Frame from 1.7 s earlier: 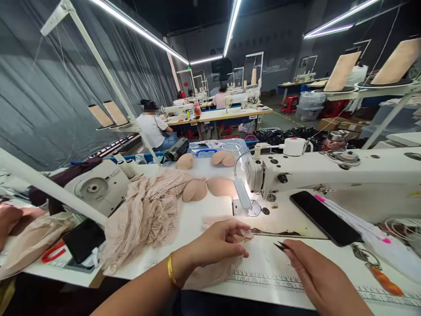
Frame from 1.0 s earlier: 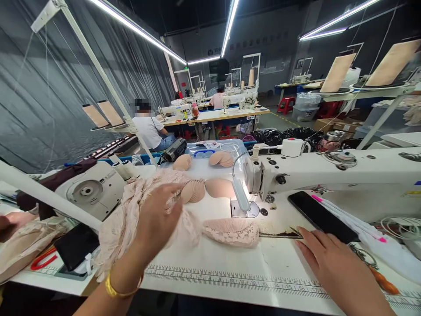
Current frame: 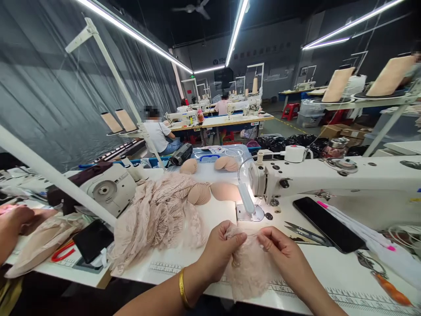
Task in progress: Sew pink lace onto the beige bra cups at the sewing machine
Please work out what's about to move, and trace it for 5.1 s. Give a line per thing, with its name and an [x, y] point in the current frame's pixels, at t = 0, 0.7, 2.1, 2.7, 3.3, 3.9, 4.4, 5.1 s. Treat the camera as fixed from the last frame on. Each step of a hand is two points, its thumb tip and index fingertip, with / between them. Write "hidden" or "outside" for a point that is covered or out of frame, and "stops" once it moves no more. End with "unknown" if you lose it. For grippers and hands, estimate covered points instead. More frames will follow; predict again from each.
pink lace piece: [249, 264] [243, 262] [249, 281] [240, 230] [232, 240] [229, 214] [235, 210] [224, 204]
beige bra cup: hidden [202, 194] [233, 277] [235, 216] [242, 277] [229, 213] [246, 221] [254, 224]
left hand: [250, 236]/[236, 239] [193, 191]/[197, 191] outside/[242, 278] [225, 224]/[218, 226] [248, 285]/[254, 247] [218, 225]/[217, 232] [244, 231]/[238, 224] [249, 228]/[250, 227]
right hand: [259, 233]/[260, 245] [253, 224]/[254, 235] [249, 251]/[247, 255] [255, 228]/[241, 227] [256, 249]/[255, 256] [252, 231]/[239, 230] [262, 224]/[249, 228] [272, 229]/[261, 234]

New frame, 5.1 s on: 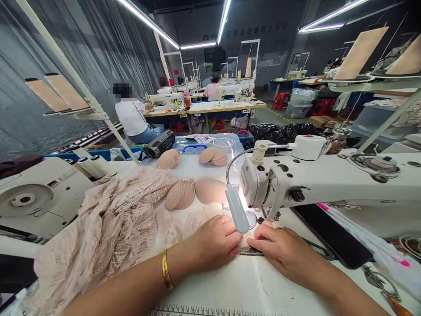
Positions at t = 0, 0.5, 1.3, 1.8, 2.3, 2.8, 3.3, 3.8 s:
pink lace piece: [205, 221] [205, 222] [209, 211] [223, 208] [206, 236] [205, 297] [213, 288] [221, 304]
beige bra cup: [245, 237] [245, 236] [242, 220] [237, 216] [226, 249] [234, 313] [240, 307] [247, 304]
left hand: [238, 244]/[239, 241] [240, 246]/[242, 243] [239, 230]/[236, 234] [237, 224]/[232, 225] outside/[249, 315] [202, 262]/[224, 271] [222, 277]/[230, 268] [224, 274]/[238, 269]
right hand: [266, 242]/[252, 249] [267, 245]/[252, 252] [260, 232]/[245, 226] [259, 233]/[250, 236] [235, 248]/[236, 228] [250, 311]/[254, 256] [259, 300]/[261, 254] [264, 295]/[266, 255]

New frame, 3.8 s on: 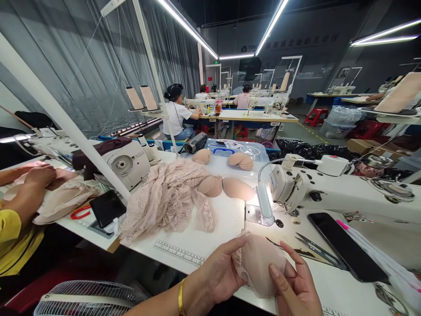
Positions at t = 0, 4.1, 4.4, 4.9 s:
pink lace piece: [242, 259] [267, 240] [267, 236] [273, 231]
beige bra cup: [262, 263] [267, 225] [267, 226] [269, 223]
right hand: [276, 259]/[280, 242] [281, 237]/[268, 237] [282, 233]/[270, 235] [285, 221]/[274, 219]

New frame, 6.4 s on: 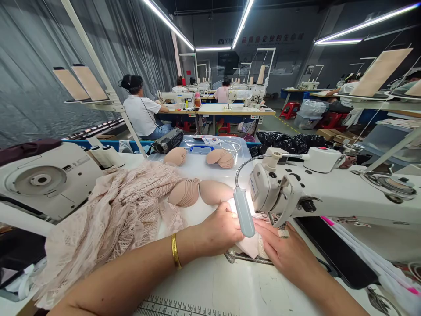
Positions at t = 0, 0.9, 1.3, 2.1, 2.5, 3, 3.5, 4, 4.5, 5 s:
pink lace piece: [171, 217] [171, 217] [171, 217] [171, 217] [171, 217] [171, 217] [163, 245] [152, 284] outside outside
pink lace piece: [253, 241] [253, 241] [252, 242] [232, 216] [229, 209] [231, 203] [222, 205] [231, 206] stops
beige bra cup: [250, 241] [249, 241] [250, 241] [249, 238] [240, 222] [235, 208] [227, 204] [235, 206] stops
left hand: [234, 229]/[234, 237] [234, 228]/[234, 237] [237, 229]/[237, 238] [240, 246]/[239, 256] [235, 240]/[233, 248] [235, 223]/[237, 231] [213, 222]/[214, 223] [189, 287]/[189, 296] [210, 250]/[202, 241] [204, 266]/[189, 267]
right hand: [267, 237]/[249, 224] [269, 234]/[258, 224] [270, 232]/[264, 230] [269, 248]/[262, 259] [266, 244]/[257, 250] [260, 239]/[250, 234] [267, 238]/[259, 235] [235, 295]/[223, 273] [244, 255]/[224, 247] [239, 258]/[233, 250]

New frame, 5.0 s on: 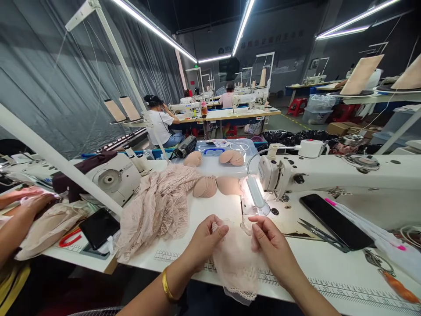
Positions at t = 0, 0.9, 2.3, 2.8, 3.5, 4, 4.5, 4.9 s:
pink lace piece: [237, 261] [244, 243] [237, 199] [238, 196] [237, 193] [238, 188] [237, 187] [240, 192]
beige bra cup: [205, 187] [227, 204] [251, 211] [255, 220] [255, 219] [254, 209] stops
left hand: [229, 226]/[218, 232] [221, 192]/[215, 193] [243, 223]/[244, 227] [246, 218]/[250, 223] [250, 213]/[248, 220] [251, 208]/[249, 213] [249, 206]/[249, 209] [246, 211]/[250, 215]
right hand: [254, 221]/[249, 221] [261, 213]/[257, 212] [260, 218]/[263, 231] [272, 221]/[260, 220] [273, 218]/[263, 220] [273, 217]/[260, 212] [272, 217]/[271, 226] [263, 216]/[260, 219]

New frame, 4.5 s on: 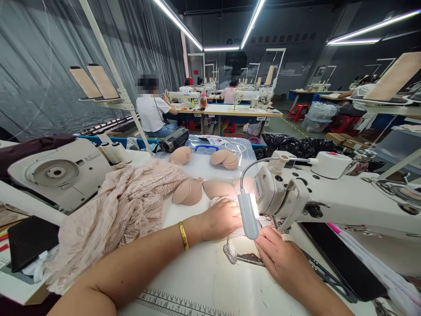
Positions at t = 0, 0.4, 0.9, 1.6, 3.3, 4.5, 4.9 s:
pink lace piece: [225, 204] [228, 212] [208, 261] [219, 266] [267, 295] [252, 281] [250, 277]
beige bra cup: [242, 224] [240, 230] [222, 294] [235, 287] [258, 258] [252, 248] [251, 246]
left hand: [238, 223]/[237, 227] [232, 233]/[237, 239] [212, 275]/[223, 261] [217, 270]/[225, 262] [244, 275]/[244, 282] [233, 246]/[234, 253] [223, 243]/[230, 249]
right hand: [264, 243]/[261, 256] [253, 245]/[248, 245] [230, 310]/[226, 279] [244, 298]/[261, 252] [265, 245]/[256, 249] [269, 244]/[253, 239] [270, 250]/[266, 263]

